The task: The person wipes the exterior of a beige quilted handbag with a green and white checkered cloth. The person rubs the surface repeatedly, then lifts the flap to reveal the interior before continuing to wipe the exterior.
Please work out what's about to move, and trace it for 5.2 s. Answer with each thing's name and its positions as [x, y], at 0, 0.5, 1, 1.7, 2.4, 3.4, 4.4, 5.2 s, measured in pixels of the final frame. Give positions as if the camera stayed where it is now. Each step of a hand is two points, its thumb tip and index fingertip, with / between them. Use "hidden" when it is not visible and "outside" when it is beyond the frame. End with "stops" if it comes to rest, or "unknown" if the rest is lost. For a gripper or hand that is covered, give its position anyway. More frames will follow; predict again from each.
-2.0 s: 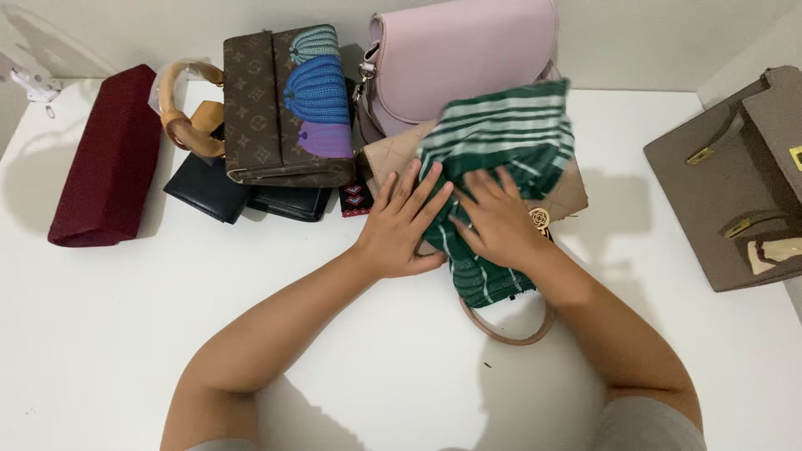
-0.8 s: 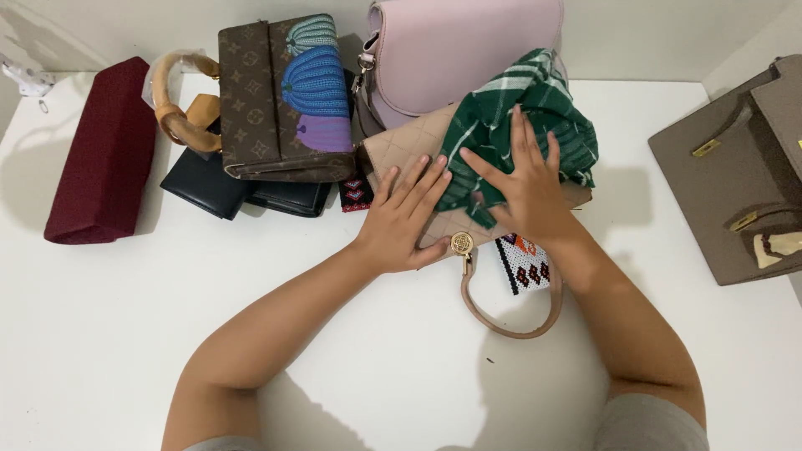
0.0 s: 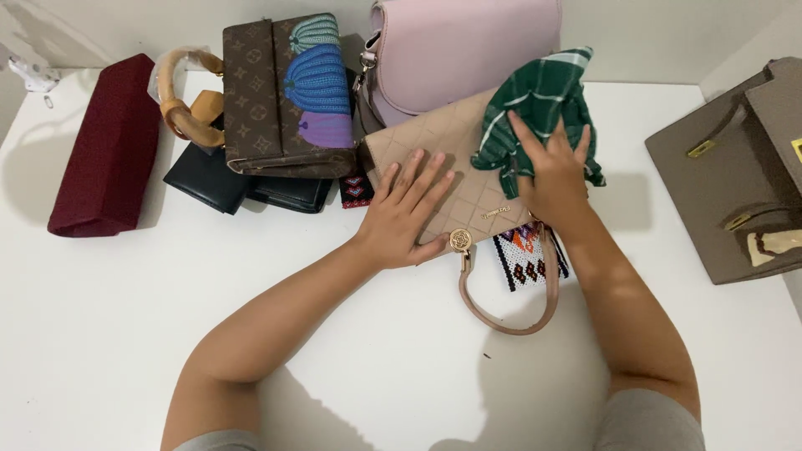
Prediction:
green and white checkered cloth: [539, 120] [526, 130] [511, 143] [524, 135] [533, 129] [511, 165] [514, 162] [518, 155]
right hand: [520, 163]/[514, 115] [496, 195]/[474, 138] [478, 224]/[452, 183] [485, 193]/[480, 149] [502, 169]/[491, 136] [455, 220]/[450, 195] [475, 222]/[452, 181] [467, 204]/[457, 174]

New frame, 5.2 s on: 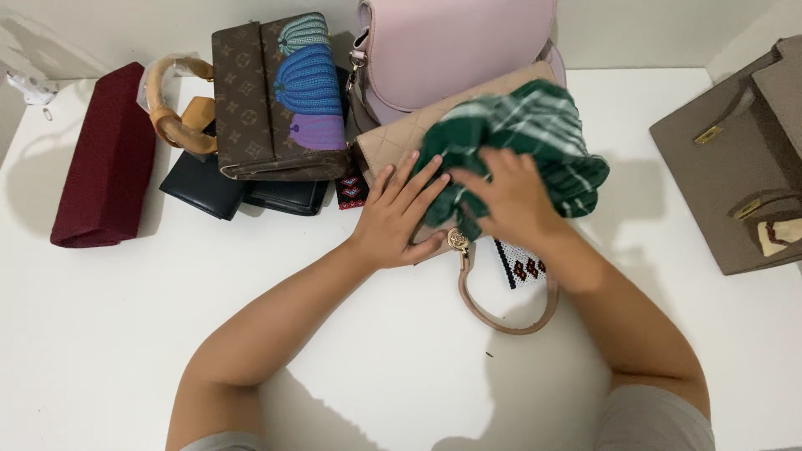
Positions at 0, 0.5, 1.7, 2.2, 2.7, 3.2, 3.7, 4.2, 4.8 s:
green and white checkered cloth: [514, 150] [512, 165] [514, 154] [511, 167] [508, 169] [509, 158] [532, 140] [543, 130] [551, 133]
right hand: [464, 202]/[452, 172] [451, 220]/[441, 197] [469, 206]/[451, 176] [460, 225]/[438, 194] [450, 224]/[433, 199] [466, 219]/[444, 177] [489, 179]/[481, 132] [509, 155]/[509, 105] [513, 151]/[519, 104]

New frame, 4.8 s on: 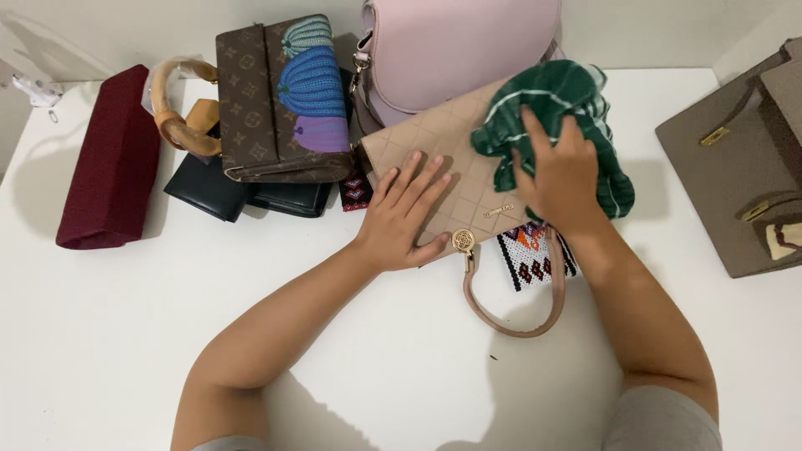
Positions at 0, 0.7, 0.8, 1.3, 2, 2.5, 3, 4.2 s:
green and white checkered cloth: [555, 135] [539, 145] [521, 161] [534, 152] [509, 174] [510, 163] [519, 157] [495, 167]
left hand: [451, 235]/[450, 177] [448, 233]/[448, 176] [446, 232]/[448, 176] [448, 233]/[449, 173] [444, 232]/[447, 176] [451, 279]/[474, 231] [454, 264]/[461, 205] [449, 254]/[463, 215]
right hand: [517, 153]/[523, 106] [496, 170]/[500, 129] [481, 217]/[456, 164] [488, 181]/[486, 137] [463, 236]/[440, 202] [469, 220]/[445, 176] [484, 211]/[459, 164] [451, 243]/[439, 214]

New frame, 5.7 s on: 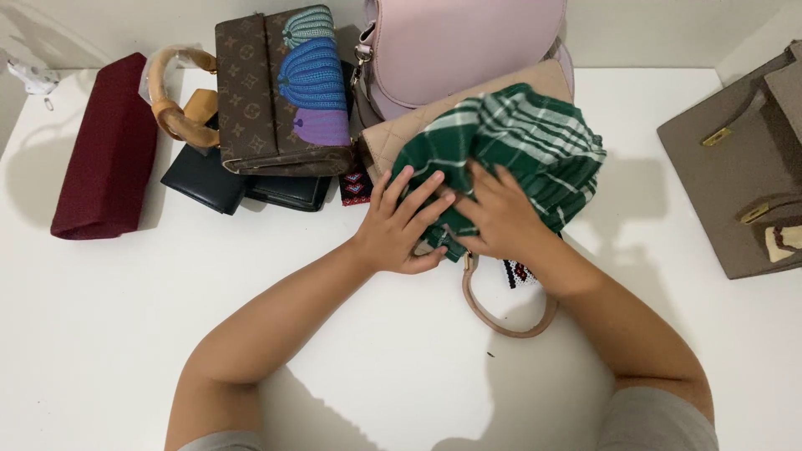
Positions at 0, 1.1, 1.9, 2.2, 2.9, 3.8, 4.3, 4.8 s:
green and white checkered cloth: [501, 160] [514, 144] [512, 146] [511, 148] [518, 141] [491, 167] [432, 209] [431, 176]
left hand: [447, 247]/[455, 197] [449, 248]/[455, 193] [447, 247]/[456, 193] [448, 245]/[456, 192] [450, 246]/[456, 191] [455, 256]/[459, 179] [372, 230]/[363, 195] [487, 218]/[499, 113]
right hand: [450, 234]/[441, 195] [472, 203]/[458, 145] [464, 202]/[458, 143] [459, 206]/[449, 155] [475, 185]/[476, 129] [439, 242]/[448, 211] [556, 122]/[558, 107] [486, 175]/[500, 108]

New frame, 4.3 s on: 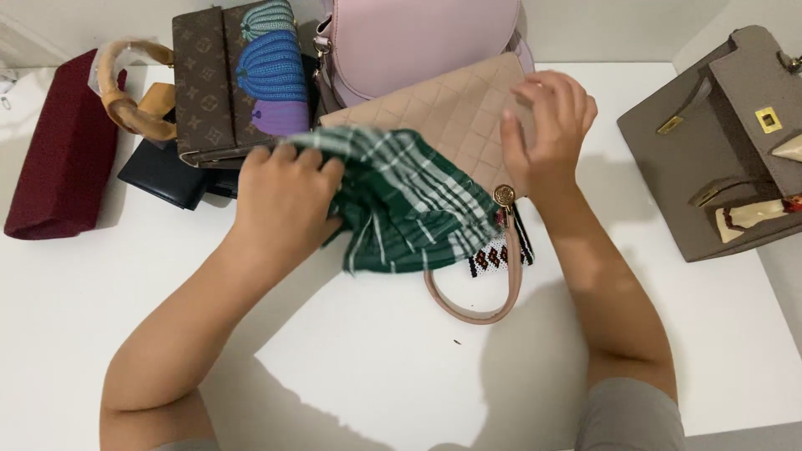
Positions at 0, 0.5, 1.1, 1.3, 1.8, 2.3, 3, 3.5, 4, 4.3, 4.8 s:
green and white checkered cloth: [395, 198] [394, 165] [399, 208] [385, 150] [379, 144] [361, 135] [399, 193] [397, 192] [396, 192] [367, 149] [368, 149]
left hand: [335, 220]/[325, 184] [451, 207]/[456, 102] [414, 233]/[445, 189] [419, 159]/[445, 118] [407, 147]/[440, 111] [381, 137]/[408, 98] [420, 208]/[459, 190] [414, 205]/[457, 185] [415, 202]/[456, 186] [383, 137]/[413, 110] [381, 143]/[412, 114]
right hand: [508, 109]/[511, 95] [449, 166]/[459, 98] [467, 140]/[492, 83] [467, 136]/[495, 84] [462, 142]/[493, 86] [465, 142]/[491, 87] stops

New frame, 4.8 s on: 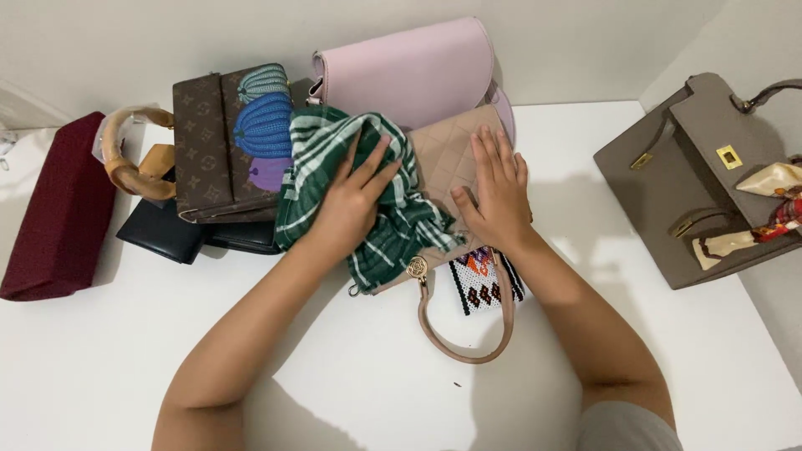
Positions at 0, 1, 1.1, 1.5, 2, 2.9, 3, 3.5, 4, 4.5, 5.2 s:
green and white checkered cloth: [360, 194] [367, 200] [384, 228] [373, 208] [382, 224] [378, 218] [389, 236] [386, 228] [378, 217] [370, 202] [371, 201]
left hand: [372, 188]/[400, 160] [377, 203]/[406, 170] [397, 240]/[436, 214] [386, 210]/[415, 181] [399, 236]/[434, 209] [396, 225]/[430, 201] [409, 250]/[452, 233] [404, 242]/[443, 221] [399, 229]/[426, 204] [394, 198]/[381, 135] [384, 194]/[380, 140]

